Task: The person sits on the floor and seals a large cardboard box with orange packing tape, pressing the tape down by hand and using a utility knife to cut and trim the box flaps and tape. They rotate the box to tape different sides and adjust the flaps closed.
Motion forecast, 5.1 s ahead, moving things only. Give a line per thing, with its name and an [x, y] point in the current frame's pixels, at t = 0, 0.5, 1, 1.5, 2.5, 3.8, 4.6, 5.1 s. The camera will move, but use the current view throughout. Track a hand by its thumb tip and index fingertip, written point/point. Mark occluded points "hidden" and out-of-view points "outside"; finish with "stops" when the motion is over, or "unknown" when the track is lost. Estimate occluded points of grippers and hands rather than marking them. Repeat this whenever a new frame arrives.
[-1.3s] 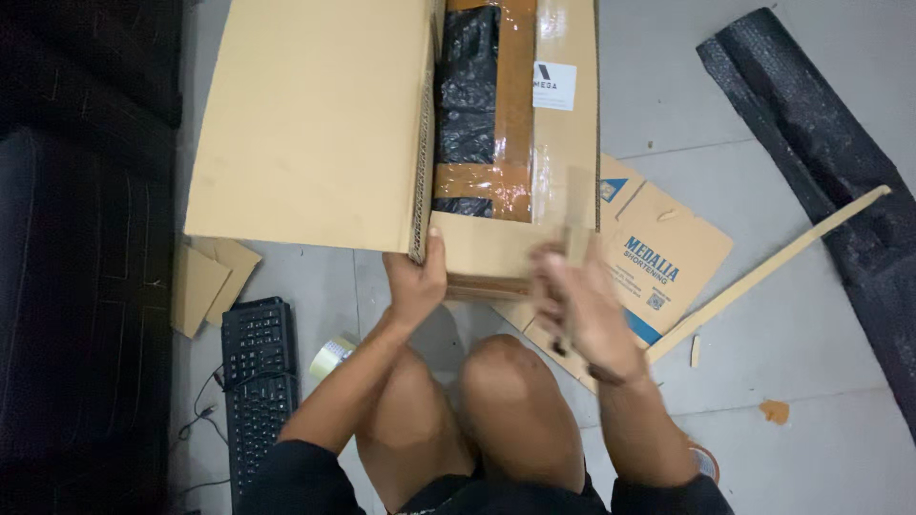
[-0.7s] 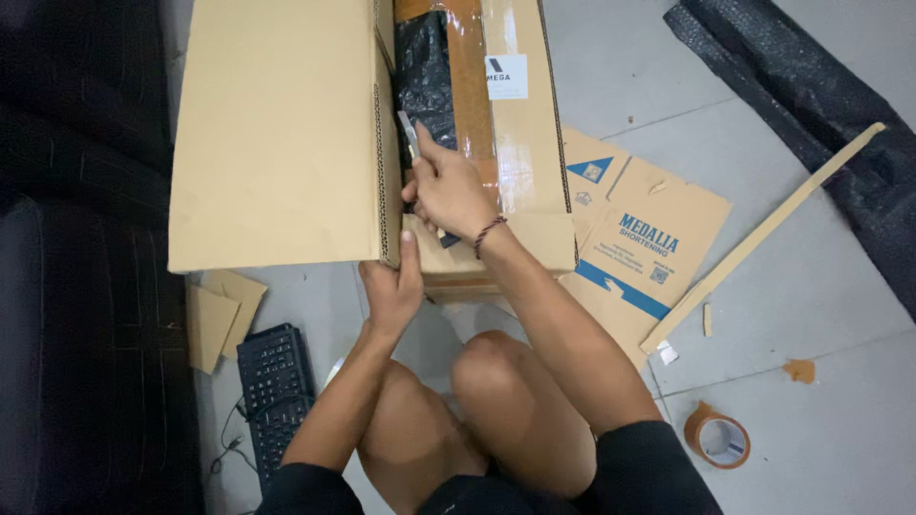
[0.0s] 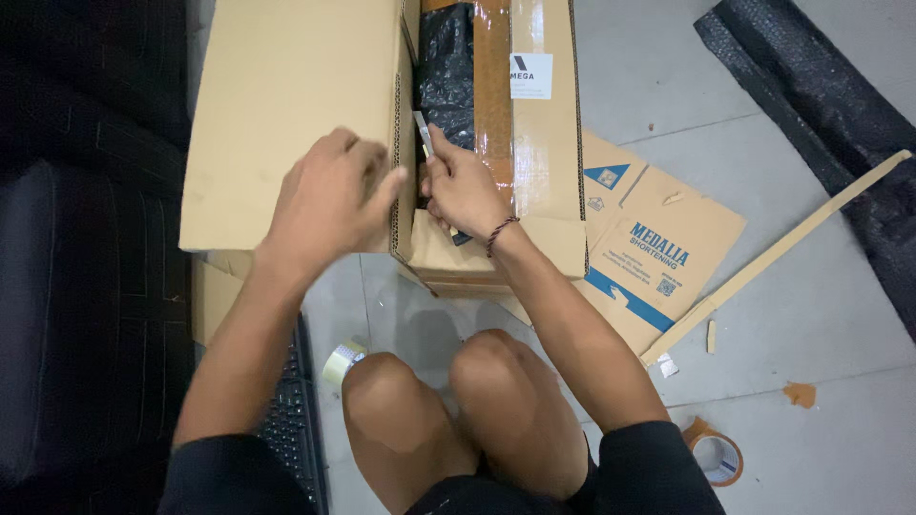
utility knife: [438, 175] [432, 170] [438, 174] [447, 215] [444, 303] [560, 307] stops
left hand: [400, 175]/[379, 161] [401, 114]/[385, 114] [399, 98]/[382, 106] [399, 93]/[382, 98] [404, 92]/[390, 97] [401, 189]/[379, 128] [404, 179]/[390, 123] [440, 195]/[409, 139]
right hand: [430, 161]/[426, 125] [425, 160]/[420, 120] [430, 153]/[413, 117] [439, 194]/[413, 152] [441, 306]/[429, 249] [521, 248]/[566, 176] [524, 241]/[528, 224] [525, 242]/[529, 226]

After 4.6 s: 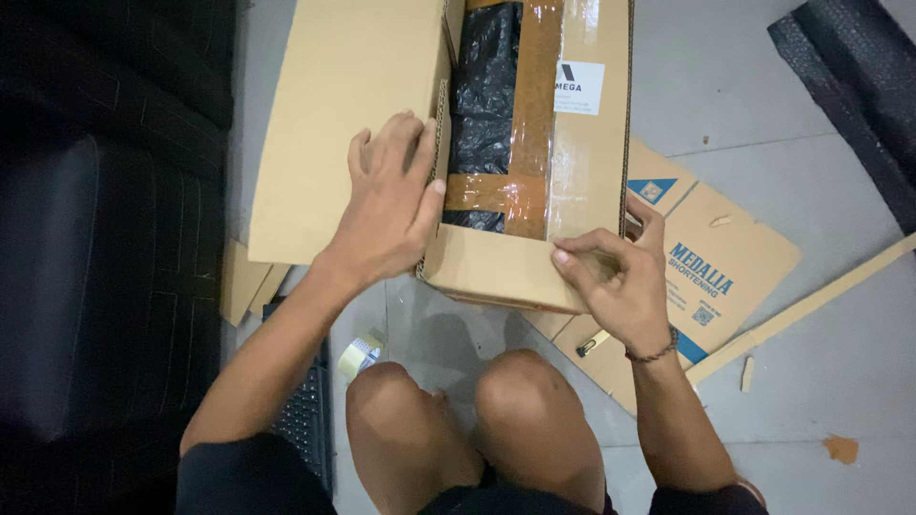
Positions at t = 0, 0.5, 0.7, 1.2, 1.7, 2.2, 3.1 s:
large cardboard box: [469, 143] [477, 125] [478, 119] [479, 130] [492, 119] [483, 131] [490, 112]
left hand: [437, 189]/[428, 128] [473, 207]/[447, 144] [500, 212]/[466, 148] [561, 255]/[515, 166] [454, 306]/[427, 293] [474, 270]/[466, 241] [472, 225]/[454, 203]
right hand: [558, 261]/[565, 244] [559, 262]/[566, 246] [558, 261]/[564, 244] [477, 127]/[485, 80] [469, 138]/[468, 111] [472, 143]/[467, 127] [547, 82]/[568, 16]

